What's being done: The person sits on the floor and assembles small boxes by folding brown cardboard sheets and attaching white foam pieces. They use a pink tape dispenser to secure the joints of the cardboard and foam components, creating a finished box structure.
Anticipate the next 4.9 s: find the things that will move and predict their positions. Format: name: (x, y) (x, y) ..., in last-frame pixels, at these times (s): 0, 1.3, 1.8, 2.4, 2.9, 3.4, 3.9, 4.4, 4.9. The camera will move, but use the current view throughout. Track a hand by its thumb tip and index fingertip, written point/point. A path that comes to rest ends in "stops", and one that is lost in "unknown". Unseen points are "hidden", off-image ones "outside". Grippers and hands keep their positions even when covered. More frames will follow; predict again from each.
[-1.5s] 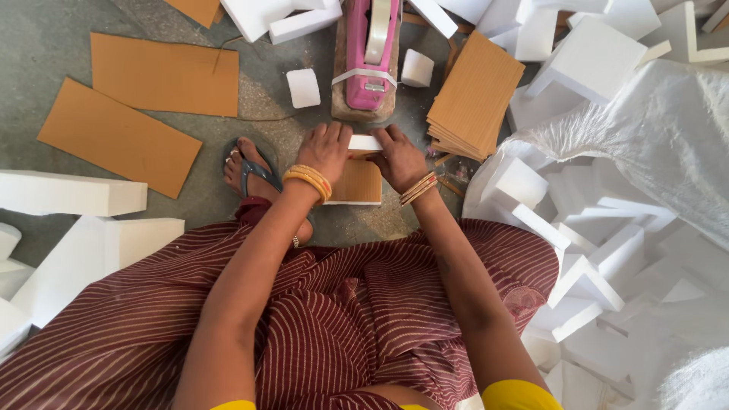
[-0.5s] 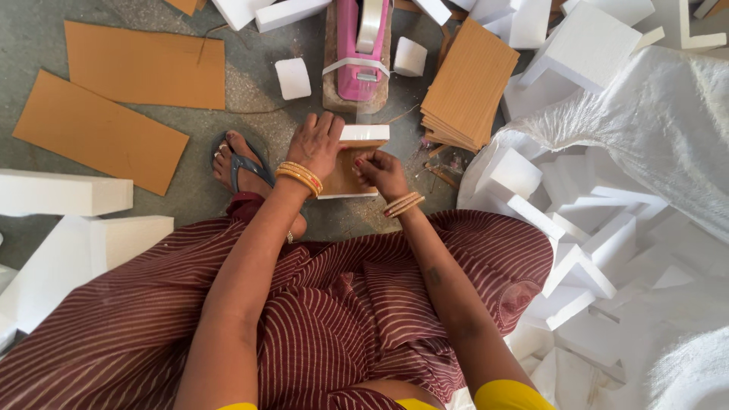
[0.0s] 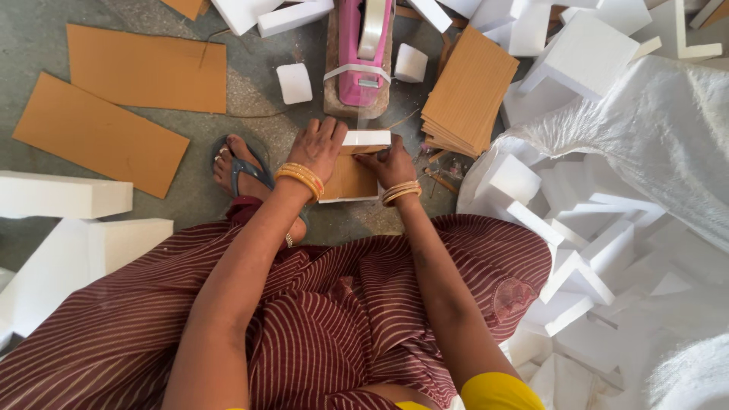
foam corner piece lined with cardboard: (353, 167) (356, 177) (358, 177) (353, 160) (358, 153) (362, 150) (374, 135) (370, 135) (363, 146)
left hand: (332, 148)/(339, 132) (338, 167)/(343, 149) (340, 155)/(348, 139) (328, 157)/(319, 139) (348, 166)/(345, 124) (337, 156)/(333, 125) (347, 136)/(341, 106) (343, 141)/(346, 107) (340, 160)/(342, 129)
right hand: (360, 159)/(388, 142) (364, 143)/(366, 133) (362, 166)/(372, 142) (363, 171)/(381, 155) (365, 172)/(374, 145) (372, 62)/(372, 74) (361, 167)/(359, 165) (357, 152)/(379, 160) (372, 114)/(385, 76)

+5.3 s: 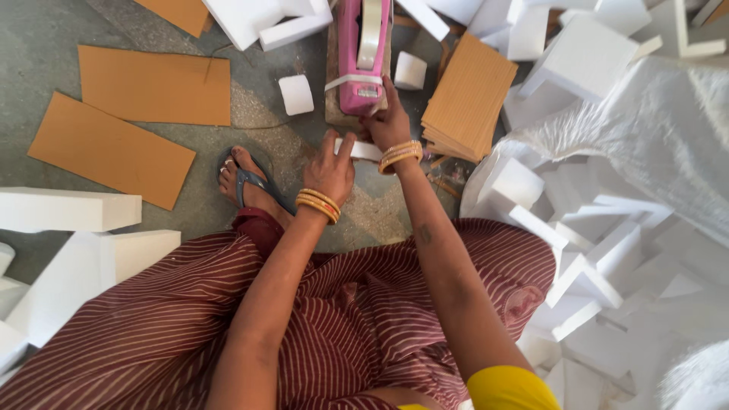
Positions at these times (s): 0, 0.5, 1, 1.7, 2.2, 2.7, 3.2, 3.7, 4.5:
foam corner piece lined with cardboard: (360, 150) (365, 184) (364, 197) (386, 234) hidden hidden hidden hidden hidden
white L-shaped foam piece: (583, 277) (583, 277) (583, 277) (583, 277) (583, 277) (583, 277) (585, 280) (636, 252) (549, 210)
left hand: (347, 162)/(350, 137) (358, 199)/(371, 184) (337, 206)/(353, 191) (299, 206)/(300, 171) (302, 194)/(303, 168) (305, 191)/(306, 166) (305, 194)/(307, 170) (296, 184)/(296, 158) (327, 228)/(340, 175)
right hand: (362, 122)/(385, 76) (372, 164)/(395, 133) (359, 167)/(367, 149) (416, 196)/(416, 172) outside (543, 228)/(552, 216) (545, 232)/(561, 215) (680, 241)/(688, 222) (599, 101)/(623, 51)

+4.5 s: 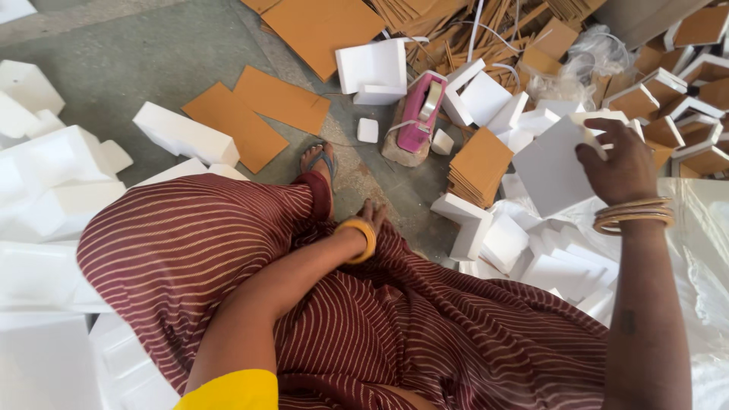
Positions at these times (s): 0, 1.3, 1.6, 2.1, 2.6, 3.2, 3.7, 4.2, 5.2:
white L-shaped foam piece: (560, 165) (472, 199) (485, 187) (421, 190) (407, 175) (389, 196) (390, 189) stops
white L-shaped foam piece: (465, 221) (465, 221) (465, 221) (465, 221) (465, 221) (471, 245) (590, 285) (581, 290) (581, 290)
left hand: (357, 248)/(380, 208) (343, 299)/(335, 284) (328, 299)/(315, 287) (387, 192)/(371, 191) (393, 184)/(373, 160) (365, 204)/(360, 183) (364, 199)/(362, 175) (364, 198)/(359, 176) (362, 193)/(359, 167)
right hand: (581, 150)/(592, 125) (475, 183)/(479, 166) (475, 179)/(481, 163) (426, 190)/(443, 169) (383, 203)/(402, 169) (468, 251)/(470, 231) (570, 257)/(570, 239) (445, 240)/(440, 231) (433, 369)/(434, 366)

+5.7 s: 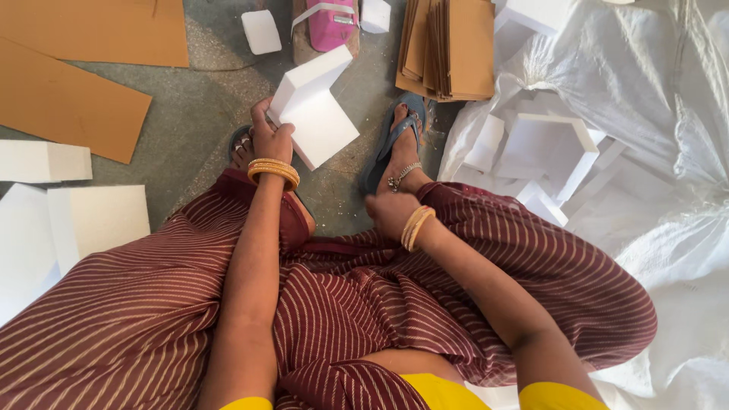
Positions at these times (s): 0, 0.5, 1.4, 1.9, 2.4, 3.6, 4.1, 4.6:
white L-shaped foam piece: (313, 106) (335, 119) (318, 130) stops
left hand: (290, 126)/(274, 97) (307, 122)/(297, 97) (188, 31)/(176, 16) outside unknown
right hand: (375, 210)/(373, 209) (357, 104)/(362, 73) (380, 119)/(381, 97) (381, 113)/(382, 96) (386, 95)/(386, 79) (294, 81)/(290, 52) outside (356, 29)/outside

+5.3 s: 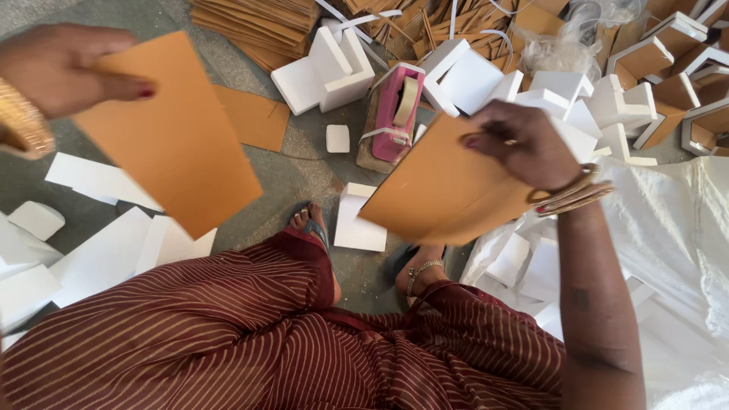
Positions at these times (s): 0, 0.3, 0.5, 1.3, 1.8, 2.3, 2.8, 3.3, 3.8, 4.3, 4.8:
scored brown cardboard panels: (171, 137) (368, 224) (375, 215) (241, 121) (137, 89) (318, 95) (330, 103) (286, 108) (249, 183) (240, 160) (255, 118)
left hand: (169, 95)/(167, 87) (341, 146)/(338, 148) (350, 162)/(357, 164) (203, 103)/(213, 72) (84, 79)/(77, 45) (223, 83)/(233, 67) (228, 93)/(248, 89) (211, 132)/(205, 107) (195, 196)/(189, 182) (191, 153)/(187, 134) (184, 212)/(172, 206)
right hand: (466, 141)/(466, 133) (359, 176)/(359, 163) (361, 164)/(368, 137) (504, 131)/(502, 122) (610, 134)/(615, 121) (414, 131)/(411, 124) (415, 135)/(420, 121) (364, 136)/(375, 116) (300, 189)/(300, 178) (295, 159)/(294, 153) (301, 132)/(306, 130)

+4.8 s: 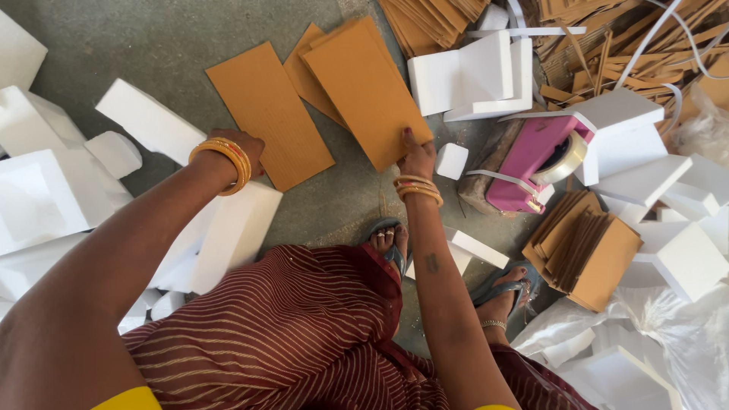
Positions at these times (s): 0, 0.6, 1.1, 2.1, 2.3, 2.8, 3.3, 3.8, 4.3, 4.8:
white L-shaped foam piece: (461, 251) (461, 251) (461, 251) (461, 251) (461, 251) (461, 251) (453, 264) (599, 297) (607, 296) (582, 288)
scored brown cardboard panels: (364, 91) (339, 86) (312, 129) (339, 142) (340, 138) (356, 145) (367, 144) (451, 242) (427, 230) (433, 217)
rectangular brown cardboard sheet: (270, 116) (262, 117) (266, 144) hidden hidden hidden hidden hidden hidden hidden
rectangular brown cardboard sheet: (310, 77) (289, 78) (364, 146) hidden hidden hidden hidden hidden hidden hidden
left hand: (258, 173)/(245, 159) (256, 115)/(234, 52) (249, 124)/(238, 71) (285, 147)/(282, 108) (288, 142)/(286, 107) (300, 137)/(303, 121) (312, 133)/(323, 108) (422, 228)/(432, 201) (393, 230)/(411, 221) (408, 222)/(422, 209)
right hand: (408, 126)/(412, 121) (383, 124)/(390, 121) (354, 172)/(360, 162) (389, 176)/(399, 155) (386, 168)/(395, 151) (396, 184)/(418, 153) (486, 267)/(506, 248) (638, 326)/(679, 321) (636, 331)/(675, 328) (614, 315)/(650, 311)

